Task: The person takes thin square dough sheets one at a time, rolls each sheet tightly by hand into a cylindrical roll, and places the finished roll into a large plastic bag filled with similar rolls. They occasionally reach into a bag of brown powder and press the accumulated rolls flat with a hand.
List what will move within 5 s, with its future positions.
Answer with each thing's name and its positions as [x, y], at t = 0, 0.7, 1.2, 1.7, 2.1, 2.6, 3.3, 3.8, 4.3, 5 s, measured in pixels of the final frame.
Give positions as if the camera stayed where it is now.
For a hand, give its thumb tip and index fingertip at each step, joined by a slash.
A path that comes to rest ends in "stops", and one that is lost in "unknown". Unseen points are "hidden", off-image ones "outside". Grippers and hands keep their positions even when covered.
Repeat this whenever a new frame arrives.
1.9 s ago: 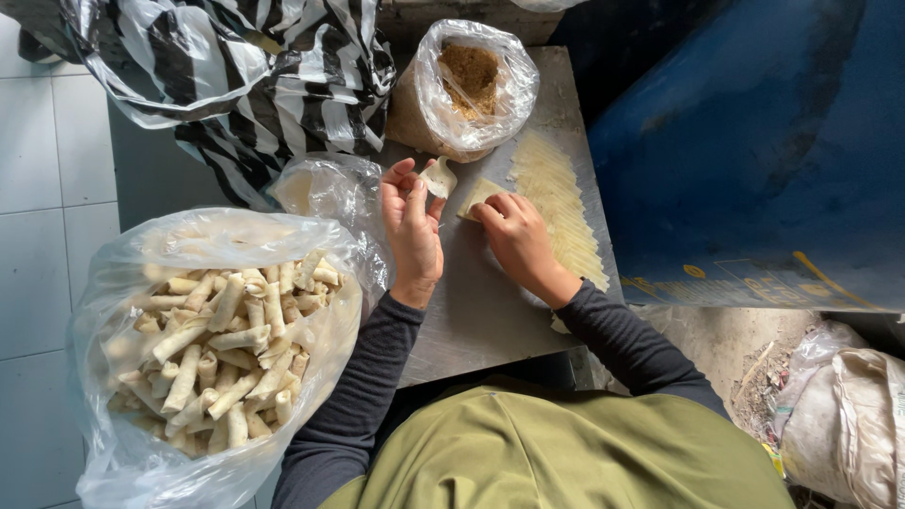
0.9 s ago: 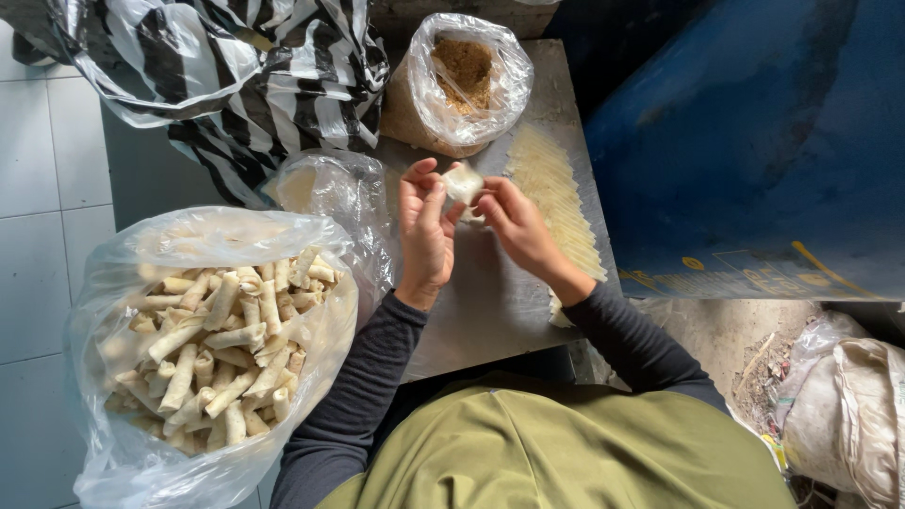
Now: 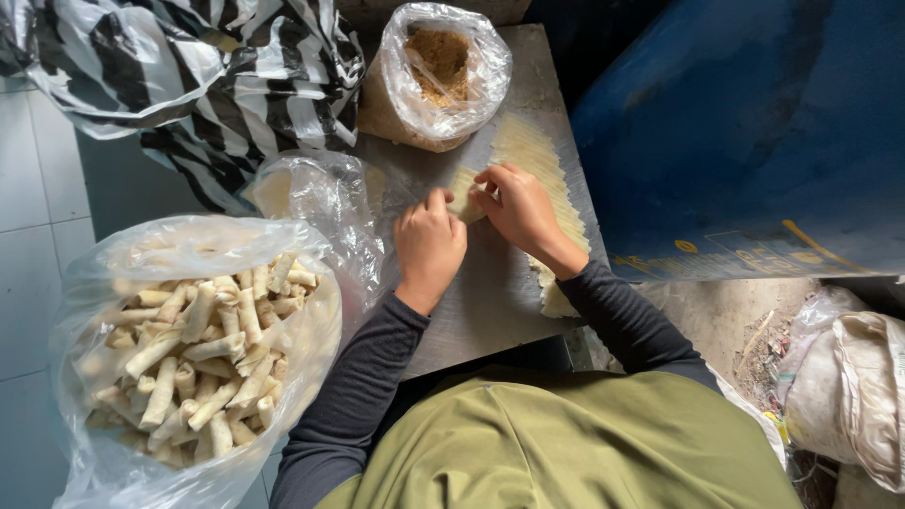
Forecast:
small clear plastic spoon: [427, 78] [427, 78] [427, 78] [427, 78] [427, 78] hidden hidden [436, 65] [502, 147] [487, 203]
left hand: [451, 217]/[448, 199] [443, 218]/[444, 204] [470, 247]/[461, 211] [470, 248]/[460, 215] [470, 246]/[459, 212] [465, 236]/[461, 211] [461, 216]/[451, 212] [460, 213]/[445, 198] [447, 212]/[441, 197] [445, 210]/[435, 192]
right hand: [483, 192]/[483, 180] [578, 83]/[535, 64] [526, 181]/[487, 178] [507, 181]/[466, 174] [503, 180]/[455, 172] [517, 166]/[484, 154] [442, 54]/[440, 56] [465, 60]/[459, 53] [549, 154]/[536, 148] [524, 207]/[505, 198]

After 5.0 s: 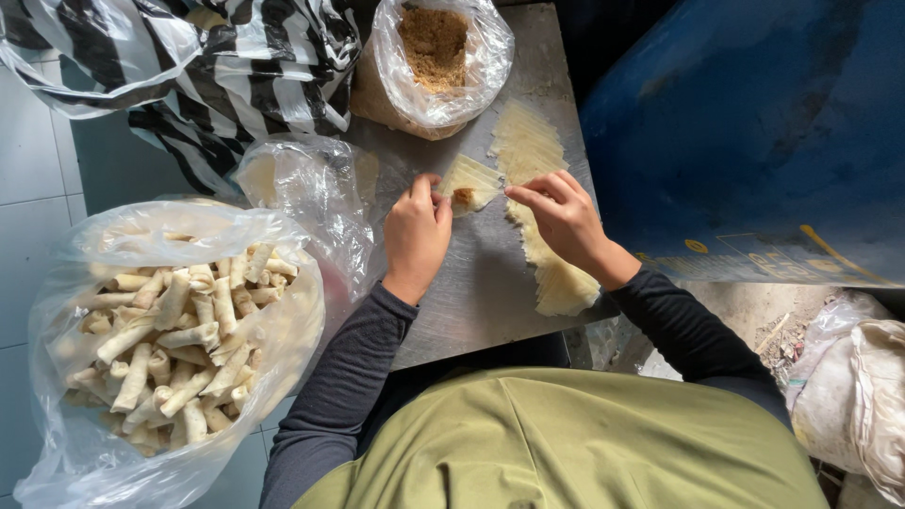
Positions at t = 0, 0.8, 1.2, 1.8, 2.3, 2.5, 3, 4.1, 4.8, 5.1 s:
thin dough sheet: [468, 187] [468, 187] [469, 184] [466, 187] [465, 186] [462, 185] [463, 182] [462, 179] [461, 170] [461, 169]
small clear plastic spoon: [488, 194] [452, 28] [431, 48] stops
left hand: [446, 198]/[437, 180] [451, 206]/[434, 198] [451, 198]/[439, 198] [451, 191]/[452, 177] [457, 194]/[458, 192] [458, 187]/[457, 190] [451, 191]/[445, 179] [455, 171]/[446, 169] [458, 166]/[449, 167] [458, 175]/[451, 170]
right hand: [526, 199]/[507, 189] [484, 30]/[493, 12] [498, 185]/[506, 173] [480, 187]/[483, 171] [476, 198]/[467, 184] [473, 204]/[468, 191] [462, 174]/[464, 162] [468, 173]/[474, 168] [465, 166]/[473, 156] [473, 170]/[475, 164]

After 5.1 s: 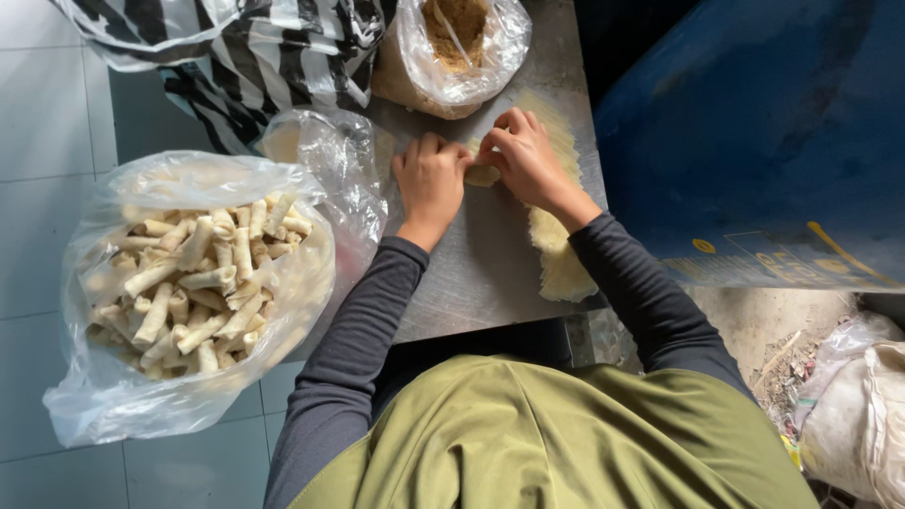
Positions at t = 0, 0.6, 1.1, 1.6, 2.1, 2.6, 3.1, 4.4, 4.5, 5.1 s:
thin dough sheet: [474, 160] [472, 151] [487, 143] [216, 323] stops
small clear plastic spoon: [452, 34] [452, 34] [452, 34] [452, 34] [452, 34] [443, 25] outside [463, 26] [468, 21] [506, 157]
left hand: [471, 165]/[464, 160] [464, 143]/[448, 133] [487, 147]/[481, 139] [253, 316]/[168, 298] [466, 162]/[443, 155] [469, 172]/[451, 166] [475, 174]/[467, 157] [459, 172]/[450, 154] stops
right hand: [486, 162]/[487, 156] [500, 169]/[478, 156] [548, 146]/[523, 111] [542, 128]/[539, 110] [461, 76]/[471, 56] [466, 63]/[468, 53] outside [497, 3]/[488, 10] outside/[498, 3] [544, 147]/[535, 145]

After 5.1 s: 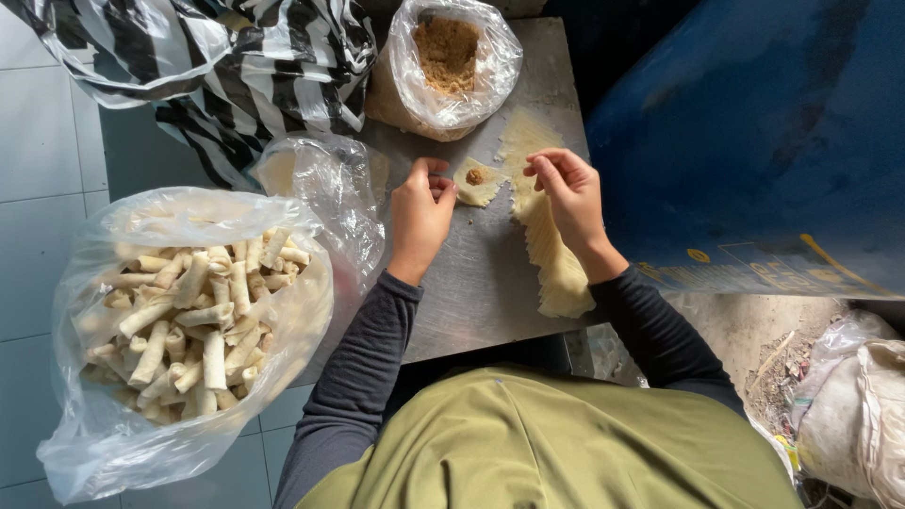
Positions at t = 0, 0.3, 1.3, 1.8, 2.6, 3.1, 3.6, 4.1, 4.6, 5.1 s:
thin dough sheet: [478, 182] [478, 182] [478, 182] [476, 184] [464, 166] [465, 164] [464, 160] [466, 155] [460, 148] [456, 182]
small clear plastic spoon: [501, 175] [489, 191] hidden hidden hidden hidden hidden hidden hidden hidden
left hand: [454, 183]/[444, 168] [453, 182]/[442, 167] [466, 179]/[461, 168] [470, 180]/[463, 175] [459, 165]/[458, 158] [460, 158]/[454, 159] [461, 151]/[455, 151] [464, 150]/[455, 149] [452, 132]/[430, 129] [464, 178]/[448, 183]
right hand: [538, 162]/[529, 160] [515, 203]/[510, 194] [499, 174]/[501, 162] [486, 184]/[486, 170] [476, 158]/[476, 154] [468, 161]/[476, 158] [470, 154]/[476, 150] [477, 150]/[478, 148] [468, 124]/[482, 116] [627, 97]/[627, 88]

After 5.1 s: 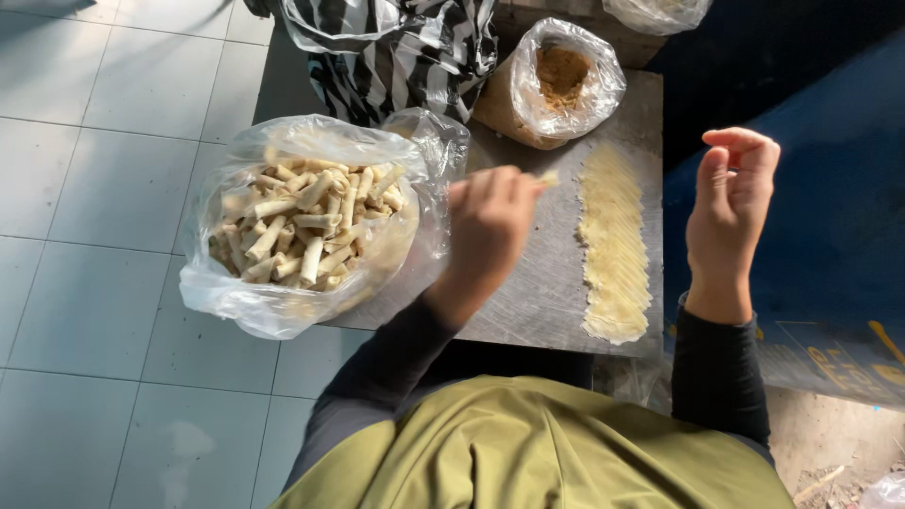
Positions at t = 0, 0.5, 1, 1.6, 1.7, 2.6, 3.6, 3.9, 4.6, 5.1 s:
thin dough sheet: [539, 182] [474, 251] [510, 269] hidden hidden hidden hidden hidden hidden hidden
left hand: [542, 186]/[526, 188] [475, 267]/[454, 223] [511, 296]/[492, 235] [287, 299]/[275, 280] [296, 306]/[267, 286] [588, 214]/[599, 193] [583, 214]/[593, 188] [601, 272]/[564, 196] [606, 337]/[574, 247] [608, 344]/[571, 243]
right hand: [714, 149]/[714, 141] [549, 259]/[571, 207] [529, 274]/[516, 267] [309, 246]/[310, 234] [301, 251]/[294, 235] [679, 18]/outside [704, 41]/[717, 20] [702, 207]/[674, 196] [626, 334]/[594, 300] [644, 305]/[599, 302]

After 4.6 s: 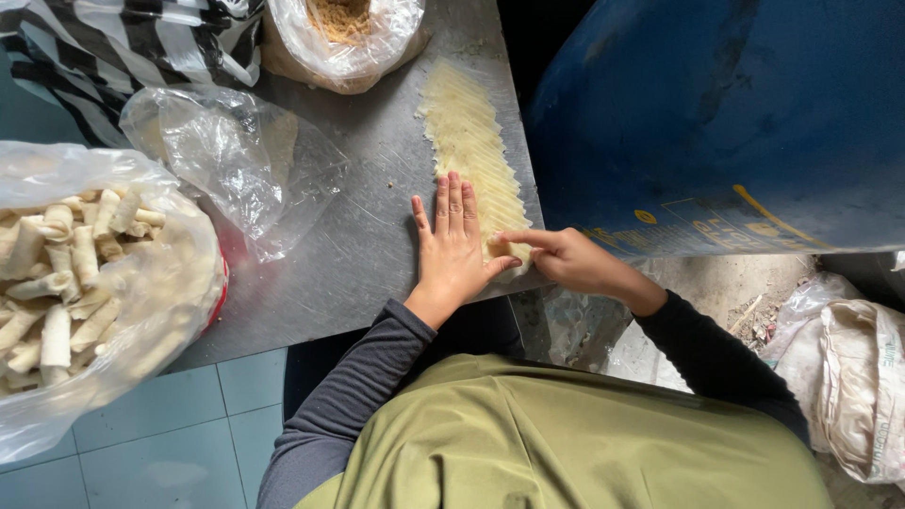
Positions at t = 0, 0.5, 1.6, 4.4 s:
right hand: [534, 257]/[495, 233] [540, 225]/[493, 237] [515, 168]/[475, 162] outside

